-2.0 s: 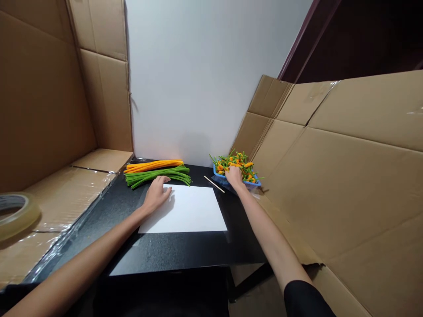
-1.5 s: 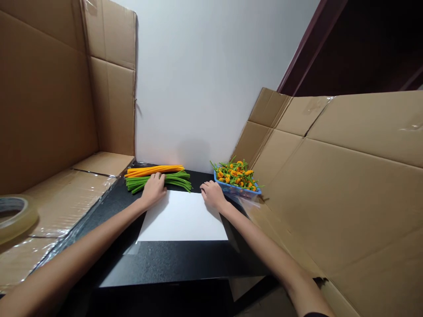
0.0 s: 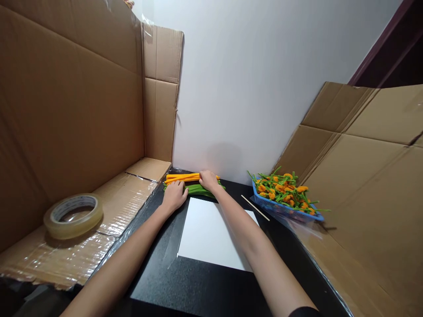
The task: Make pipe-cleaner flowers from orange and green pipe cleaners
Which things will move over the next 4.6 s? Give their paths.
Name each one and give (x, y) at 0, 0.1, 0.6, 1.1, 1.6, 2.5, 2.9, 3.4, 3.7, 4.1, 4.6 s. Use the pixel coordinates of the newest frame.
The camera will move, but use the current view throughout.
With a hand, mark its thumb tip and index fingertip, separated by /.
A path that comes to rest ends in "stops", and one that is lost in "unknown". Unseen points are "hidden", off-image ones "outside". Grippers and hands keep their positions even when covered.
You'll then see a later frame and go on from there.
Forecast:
orange pipe cleaner: hidden hidden (196, 165) (195, 165) (193, 163) (194, 211) (199, 212) (198, 222) (205, 262) (209, 276) (180, 248)
orange pipe cleaner: hidden hidden (197, 160) (194, 167) (194, 164) (196, 214) (201, 214) (201, 217) (209, 263) (217, 279) (247, 263)
left hand: (187, 188)/(184, 188) (187, 188)/(184, 188) (187, 187)/(184, 188) (188, 188)/(184, 188) (188, 188)/(184, 188) (188, 170)/(193, 180) (173, 173)/(181, 178) (182, 171)/(189, 183) (218, 196)/(216, 213) (230, 213)/(222, 232) (224, 208)/(220, 216)
right hand: (202, 178)/(200, 178) (202, 176)/(200, 175) (210, 164)/(206, 162) (207, 169)/(203, 169) (202, 171)/(200, 169) (191, 222)/(194, 235) (214, 235)/(217, 250) (238, 200)/(225, 207) (220, 203)/(216, 208) (225, 209)/(222, 210) (226, 207)/(225, 207)

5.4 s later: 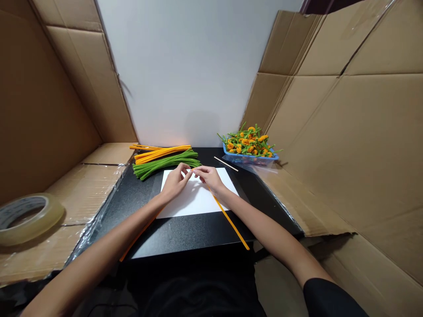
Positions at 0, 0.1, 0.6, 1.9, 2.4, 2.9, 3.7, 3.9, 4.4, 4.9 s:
orange pipe cleaner: (149, 224) (151, 222) (161, 213) (161, 219) (160, 221) (162, 221) (157, 219) (155, 219) (139, 235) (139, 237)
orange pipe cleaner: (222, 209) (221, 209) (220, 211) (219, 219) (219, 218) (223, 214) (233, 210) stops
left hand: (193, 172)/(193, 171) (194, 172)/(193, 170) (195, 173)/(191, 170) (193, 175)/(192, 174) (193, 176)/(193, 171) (191, 177)/(197, 172) (192, 177)/(193, 178) (193, 177)/(192, 180) (191, 180)/(190, 182) (193, 181)/(190, 183)
right hand: (193, 170)/(192, 172) (193, 169)/(192, 173) (192, 172)/(192, 172) (192, 170)/(194, 174) (191, 172)/(192, 175) (192, 174)/(193, 175) (194, 176)/(195, 177) (195, 177)/(195, 178) (196, 182)/(196, 181) (197, 184)/(198, 185)

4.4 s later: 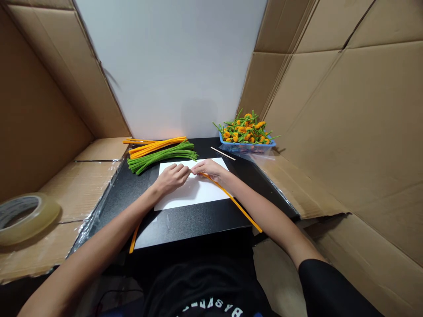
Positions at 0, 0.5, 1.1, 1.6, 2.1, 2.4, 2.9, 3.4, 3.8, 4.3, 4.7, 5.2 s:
orange pipe cleaner: (137, 228) (137, 229) (137, 230) (127, 241) (151, 211) (151, 211) (131, 235) (150, 207) (164, 187) (180, 165) (152, 165) (149, 160)
orange pipe cleaner: (231, 196) (232, 198) (231, 197) (248, 219) (212, 184) (195, 167) (220, 183) (220, 188) (220, 188) (220, 190) (228, 201) (227, 203)

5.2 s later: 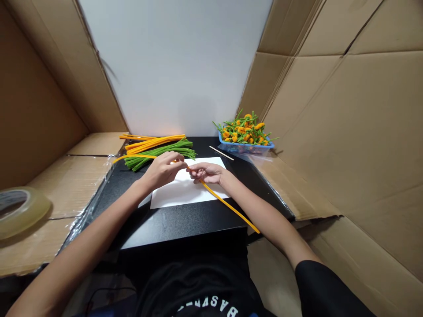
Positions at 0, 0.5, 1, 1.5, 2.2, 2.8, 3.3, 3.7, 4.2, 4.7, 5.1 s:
orange pipe cleaner: (147, 157) (147, 157) (136, 155) (139, 173) (125, 170) (124, 167) (104, 169) (112, 171) (107, 178) (92, 176) (85, 170)
orange pipe cleaner: (225, 203) (224, 202) (224, 201) (245, 222) (192, 156) (192, 156) (187, 151) (193, 157) (189, 157) (186, 159) (185, 154)
thin wooden stick: (221, 152) (221, 152) (221, 152) (221, 152) (221, 152) (221, 152) (221, 152) (221, 152) (210, 152) (185, 153) (196, 146)
left hand: (181, 165)/(187, 168) (183, 167)/(187, 169) (182, 168)/(184, 172) (183, 166)/(185, 169) (173, 159)/(175, 159) (167, 160)/(168, 160) (157, 156)/(156, 156) (169, 163)/(168, 159) (172, 162)/(175, 154) (189, 163)/(189, 162) (180, 160)/(184, 157)
right hand: (187, 169)/(190, 170) (188, 172)/(189, 171) (189, 172)/(188, 174) (189, 168)/(189, 175) (208, 156)/(207, 161) (211, 154)/(209, 157) (215, 152)/(212, 154) (219, 155)/(217, 156) (215, 155)/(209, 151) (195, 159)/(186, 154) (195, 149)/(193, 149)

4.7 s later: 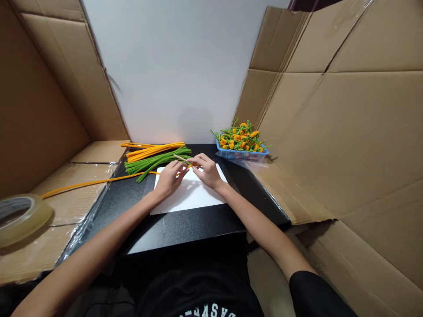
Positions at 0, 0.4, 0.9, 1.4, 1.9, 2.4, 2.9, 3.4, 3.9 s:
orange pipe cleaner: (96, 182) (90, 177) (90, 176) (92, 181) (92, 174) (91, 174) (91, 175) (86, 186) (85, 188)
orange pipe cleaner: (185, 166) (184, 161) (187, 163) (191, 167) (154, 178) (153, 178) (147, 177) (151, 170) (149, 176)
thin wooden stick: (186, 161) (195, 155) hidden hidden (196, 169) (190, 171) (189, 179) (188, 184) (197, 168)
left hand: (188, 170)/(188, 169) (180, 167)/(183, 164) (182, 170)/(186, 166) (189, 171)/(190, 176) (190, 169)/(191, 174) (189, 167)/(191, 175) (189, 178)/(187, 186) (182, 182)/(183, 188) (185, 176)/(188, 171)
right hand: (194, 165)/(186, 161) (194, 156)/(193, 156) (198, 151)/(199, 169) (198, 153)/(206, 168) (192, 158)/(202, 173) (191, 158)/(201, 175) (187, 174)/(204, 181) (183, 184)/(197, 181) (185, 169)/(196, 173)

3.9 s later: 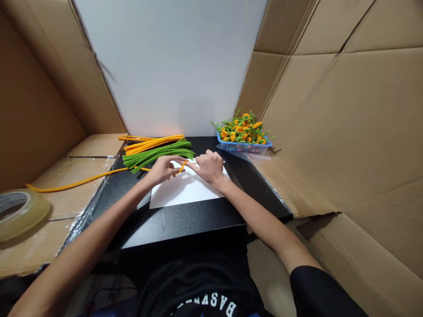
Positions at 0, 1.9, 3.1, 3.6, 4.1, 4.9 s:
orange pipe cleaner: (79, 183) (139, 221) (146, 209) (165, 142) (272, 177) (304, 223)
orange pipe cleaner: (147, 170) (206, 194) (188, 177) (208, 146) (185, 161) (184, 161)
thin wooden stick: (192, 160) (204, 160) (182, 160) (184, 139) (201, 152) (187, 161)
right hand: (184, 163)/(195, 167) (184, 172)/(186, 172) (184, 158)/(185, 160) (179, 162)/(173, 160) (187, 166)/(188, 169) (183, 163)/(185, 166)

